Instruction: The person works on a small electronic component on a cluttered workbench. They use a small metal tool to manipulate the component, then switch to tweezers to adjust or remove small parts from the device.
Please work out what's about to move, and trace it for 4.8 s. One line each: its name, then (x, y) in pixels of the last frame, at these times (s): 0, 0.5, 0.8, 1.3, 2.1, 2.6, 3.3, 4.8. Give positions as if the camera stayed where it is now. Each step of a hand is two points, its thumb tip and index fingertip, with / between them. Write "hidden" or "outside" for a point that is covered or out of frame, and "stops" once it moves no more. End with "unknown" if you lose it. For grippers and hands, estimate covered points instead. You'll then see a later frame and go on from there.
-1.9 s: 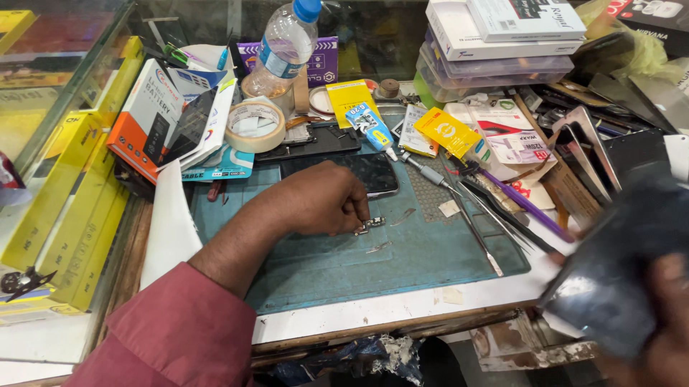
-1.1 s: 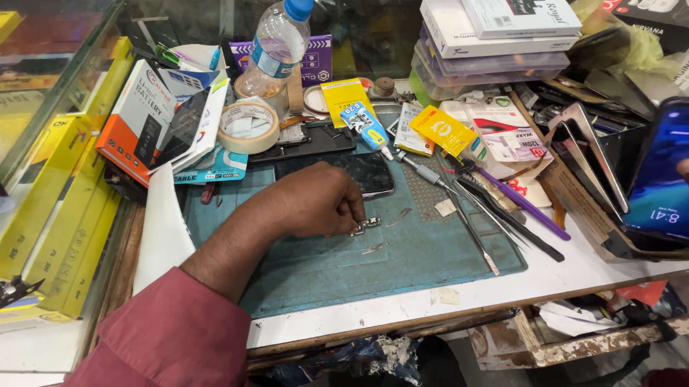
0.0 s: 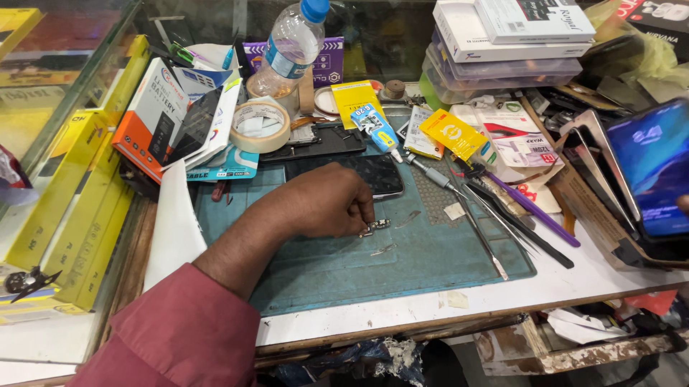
smartphone with blue lock screen: hidden (654, 178) (642, 189) hidden hidden hidden hidden hidden
left hand: (357, 228)/(363, 223) (355, 228)/(363, 222) (355, 229)/(365, 223) (352, 228)/(362, 222) (353, 241)/(364, 222) stops

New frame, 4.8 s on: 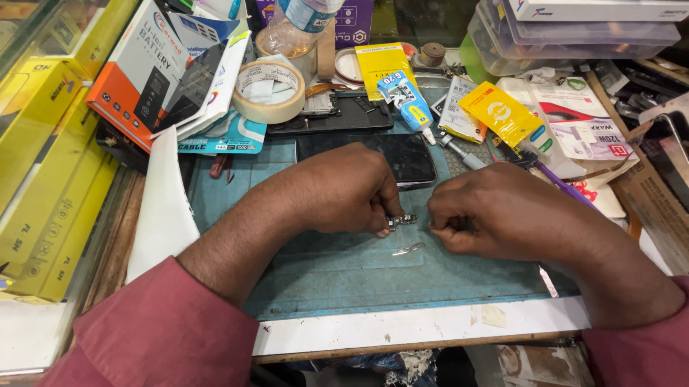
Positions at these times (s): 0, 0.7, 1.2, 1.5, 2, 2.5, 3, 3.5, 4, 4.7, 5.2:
right hand: (442, 239)/(446, 224) (439, 236)/(441, 221) (441, 237)/(442, 223) (430, 233)/(434, 217) (428, 232)/(427, 213) (431, 228)/(424, 216) (429, 229)/(423, 215) (431, 228)/(423, 213) (432, 228)/(426, 212) (430, 221)/(425, 205) (435, 214)/(414, 196)

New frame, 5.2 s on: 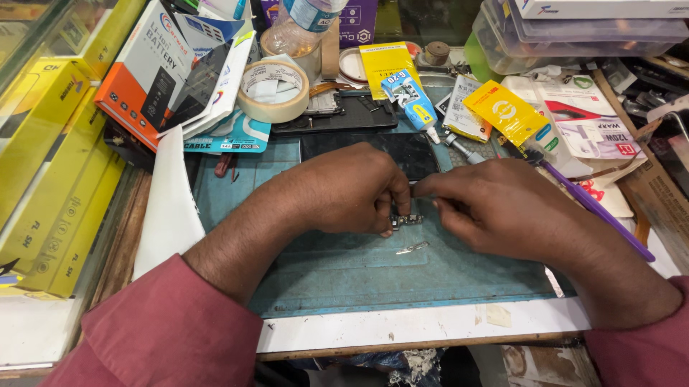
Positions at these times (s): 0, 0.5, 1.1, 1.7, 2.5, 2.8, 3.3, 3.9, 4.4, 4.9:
small narrow circuit board: (407, 220) (402, 222) (402, 206) (401, 199) (391, 215) (395, 216) (390, 216) (392, 219) (399, 203) (420, 163)
left hand: (381, 226)/(401, 213) (379, 223)/(393, 215) (395, 211)/(393, 201) (391, 208)/(390, 196) (385, 220)/(394, 213) (385, 222)/(393, 214) (376, 220)/(387, 212) (378, 233)/(387, 217) (387, 213)/(387, 202) (425, 182)/(421, 166)
right hand: (439, 214)/(418, 196) (425, 237)/(426, 220) (435, 226)/(422, 216) (424, 258)/(414, 248) (465, 187)/(439, 164) (453, 199)/(435, 184) (423, 222)/(425, 216) (420, 227)/(430, 222) (423, 206)/(433, 200) (469, 178)/(486, 175)

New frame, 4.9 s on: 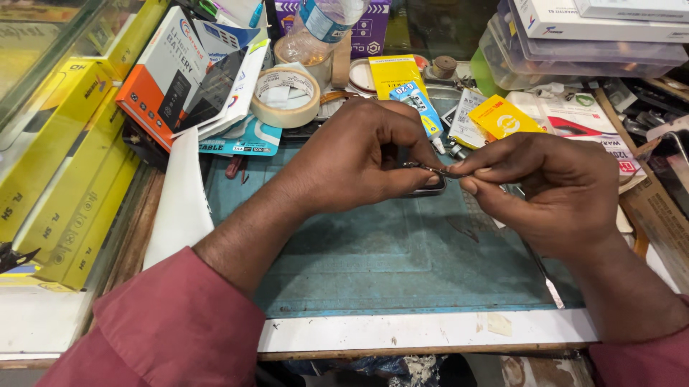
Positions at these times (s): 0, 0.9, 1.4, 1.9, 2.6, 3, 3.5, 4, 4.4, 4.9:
small narrow circuit board: (428, 169) (432, 161) (439, 164) (434, 166) (435, 166) (435, 166) (434, 159) (435, 158) stops
left hand: (434, 187)/(430, 172) (435, 177)/(435, 160) (435, 181)/(439, 162) (427, 181)/(440, 161) (428, 181)/(440, 162) (429, 183)/(439, 165) (439, 178)/(441, 160) (438, 178)/(437, 160) (436, 181)/(442, 162) (436, 179)/(445, 159)
right hand: (476, 184)/(492, 182) (481, 171)/(500, 171) (487, 172)/(510, 172) (471, 184)/(495, 182) (473, 181)/(500, 181) (469, 184)/(494, 182) (484, 173)/(509, 170) (486, 173)/(511, 170) (487, 165)/(511, 163) (481, 172)/(507, 169)

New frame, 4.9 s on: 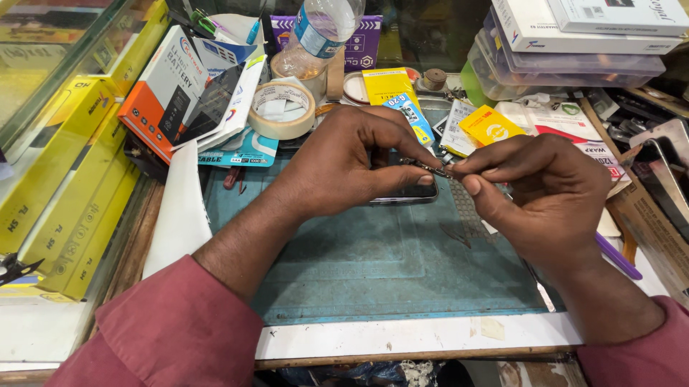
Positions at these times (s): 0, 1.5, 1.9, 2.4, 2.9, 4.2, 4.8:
small narrow circuit board: (431, 169) (426, 169) (429, 211) (415, 215) (397, 227) (391, 233) (391, 233)
silver perforated tweezers: hidden hidden (552, 243) (552, 243) (531, 172) (455, 220) (453, 223)
left hand: (427, 188)/(435, 169) (428, 187)/(433, 169) (420, 221)/(429, 206) (405, 227)/(414, 216) (387, 238)/(403, 224) (380, 228)/(394, 234) (380, 228)/(395, 233)
right hand: (470, 181)/(494, 178) (479, 170)/(502, 173) (488, 174)/(481, 163) (530, 227)/(553, 226) (550, 155)/(535, 159) (437, 241)/(440, 225) (434, 244)/(434, 230)

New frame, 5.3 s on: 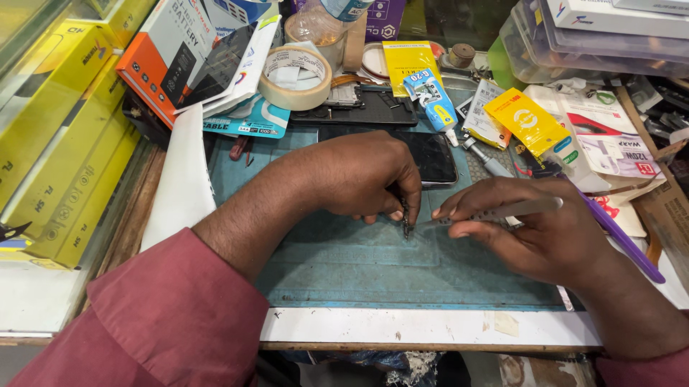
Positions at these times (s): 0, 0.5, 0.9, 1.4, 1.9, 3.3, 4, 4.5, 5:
silver perforated tweezers: (490, 213) (488, 219) (490, 219) (488, 222) (477, 207) (480, 205) (476, 241) (488, 192) (478, 209)
right hand: (457, 232)/(459, 220) (456, 237)/(457, 225) (456, 237)/(459, 224) (455, 238)/(458, 229) (451, 228)/(444, 222) (451, 224)/(451, 212) (441, 255)/(444, 241) (457, 215)/(453, 203) (442, 235)/(444, 225)

